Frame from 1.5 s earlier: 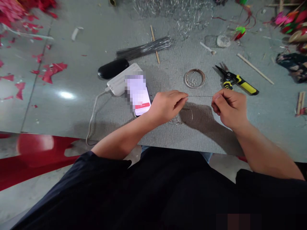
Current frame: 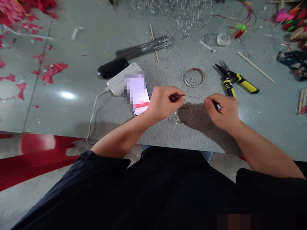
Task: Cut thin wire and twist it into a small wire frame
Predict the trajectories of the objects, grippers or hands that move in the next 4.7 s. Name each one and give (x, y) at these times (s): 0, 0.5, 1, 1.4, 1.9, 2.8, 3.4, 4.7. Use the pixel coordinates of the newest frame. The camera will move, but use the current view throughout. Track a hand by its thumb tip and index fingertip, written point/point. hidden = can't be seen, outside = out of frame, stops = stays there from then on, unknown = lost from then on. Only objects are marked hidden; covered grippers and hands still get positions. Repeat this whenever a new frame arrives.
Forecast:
short piece of thin wire: (195, 98) (195, 100) (193, 113) (194, 116) (194, 113) (195, 111) (196, 109) (195, 112)
small rounded wire frame: (181, 115) (181, 115) (188, 115) hidden hidden hidden hidden (182, 107)
left hand: (185, 99)/(183, 99) (186, 101)/(183, 104) (187, 123)/(186, 124) (191, 129)/(189, 129) (193, 117)/(185, 120) (190, 118)/(187, 121) (190, 115)/(187, 119) (191, 121)/(188, 122)
right hand: (199, 101)/(207, 109) (203, 99)/(202, 103) (193, 114)/(197, 111) (193, 116)/(203, 111) (194, 112)/(200, 108) (196, 107)/(201, 111) (195, 108)/(197, 111) (193, 110)/(196, 113)

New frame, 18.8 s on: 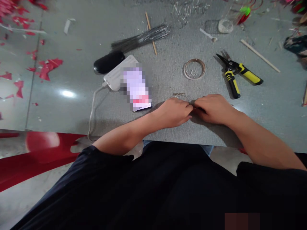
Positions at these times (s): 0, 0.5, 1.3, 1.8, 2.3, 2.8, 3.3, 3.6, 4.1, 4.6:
right hand: (195, 110)/(198, 112) (194, 110)/(198, 113) (194, 110)/(199, 113) (195, 110)/(196, 111) (194, 110)/(193, 109) (194, 110)/(193, 109) (194, 109)/(192, 106) (194, 109)/(192, 105) (194, 110)/(193, 108) (194, 109)/(193, 108)

